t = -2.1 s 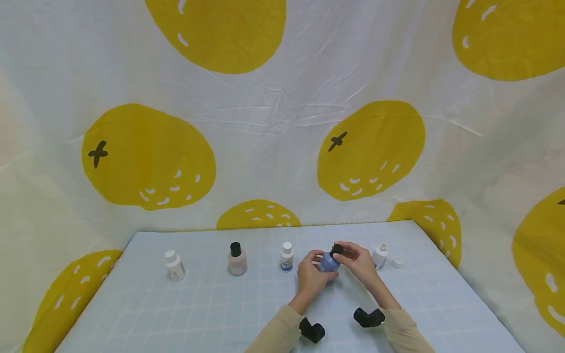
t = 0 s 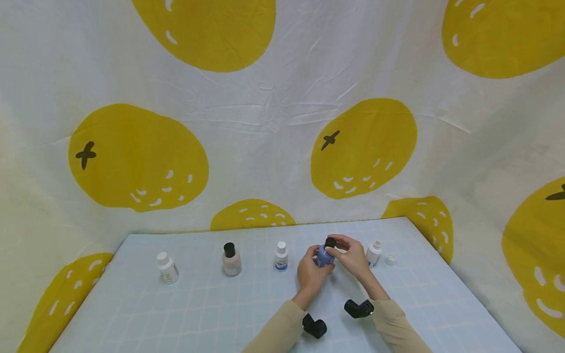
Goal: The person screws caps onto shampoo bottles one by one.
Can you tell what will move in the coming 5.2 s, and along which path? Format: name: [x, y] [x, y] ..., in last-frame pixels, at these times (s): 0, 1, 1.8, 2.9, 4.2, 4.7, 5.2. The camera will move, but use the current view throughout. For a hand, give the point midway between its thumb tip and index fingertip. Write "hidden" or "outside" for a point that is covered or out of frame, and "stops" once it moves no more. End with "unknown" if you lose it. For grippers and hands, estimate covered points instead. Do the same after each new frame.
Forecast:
left hand: [327, 257] [323, 260] [345, 269] [368, 262] [377, 255] stops
right hand: [327, 244] [326, 244] [351, 249] [390, 238] [394, 256] [391, 258] [389, 260]

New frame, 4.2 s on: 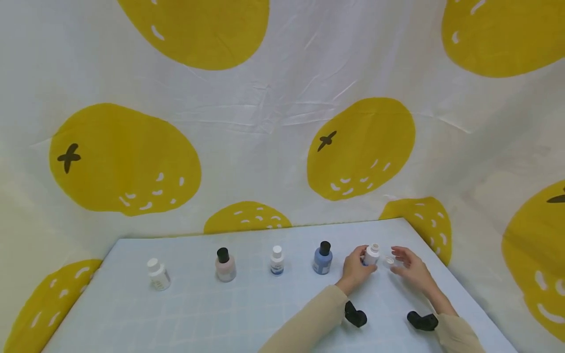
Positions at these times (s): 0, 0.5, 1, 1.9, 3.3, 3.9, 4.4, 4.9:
white bottle cap: [390, 260] [390, 261] [387, 262] [385, 263] [384, 252] [379, 247] [376, 244] [373, 246]
right hand: [392, 259] [389, 261] [387, 263] [385, 266] [384, 251] [382, 245] [378, 241] [375, 243]

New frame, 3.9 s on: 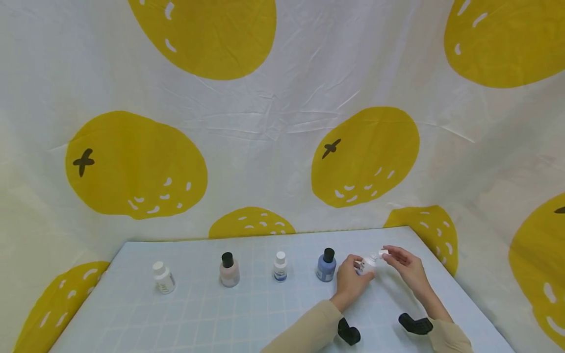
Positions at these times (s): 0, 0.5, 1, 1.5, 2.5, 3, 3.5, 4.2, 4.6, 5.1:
white bottle cap: [383, 254] [379, 251] [377, 252] [377, 253] [377, 255] [374, 254] stops
right hand: [386, 252] [382, 249] [378, 250] [377, 252] [376, 254] [378, 251] [374, 252] [380, 247] [377, 253] [373, 255]

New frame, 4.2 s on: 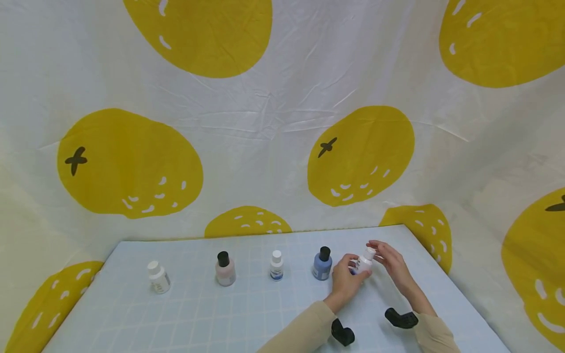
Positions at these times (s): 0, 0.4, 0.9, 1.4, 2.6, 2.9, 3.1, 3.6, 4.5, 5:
right hand: [376, 246] [372, 252] [369, 254] [370, 256] stops

